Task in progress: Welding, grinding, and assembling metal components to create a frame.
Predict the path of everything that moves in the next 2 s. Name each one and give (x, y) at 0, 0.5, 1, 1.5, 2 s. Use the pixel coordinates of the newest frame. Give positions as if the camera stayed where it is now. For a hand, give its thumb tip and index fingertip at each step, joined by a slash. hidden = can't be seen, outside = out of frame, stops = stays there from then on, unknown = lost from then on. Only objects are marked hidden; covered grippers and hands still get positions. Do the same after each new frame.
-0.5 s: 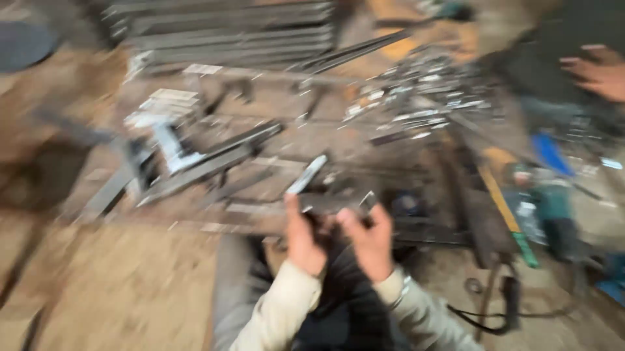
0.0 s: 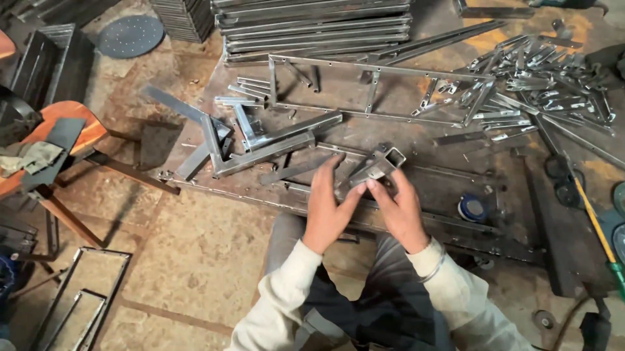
short square steel tube: (371, 170) (356, 152) (350, 143) stops
left hand: (358, 185)/(338, 157) (365, 175)/(352, 145) (369, 159)/(346, 139) (333, 168)/(316, 135) unknown
right hand: (372, 182)/(376, 165) (371, 175)/(371, 159) (430, 226)/(429, 207) (575, 242)/(595, 242) (607, 220)/outside

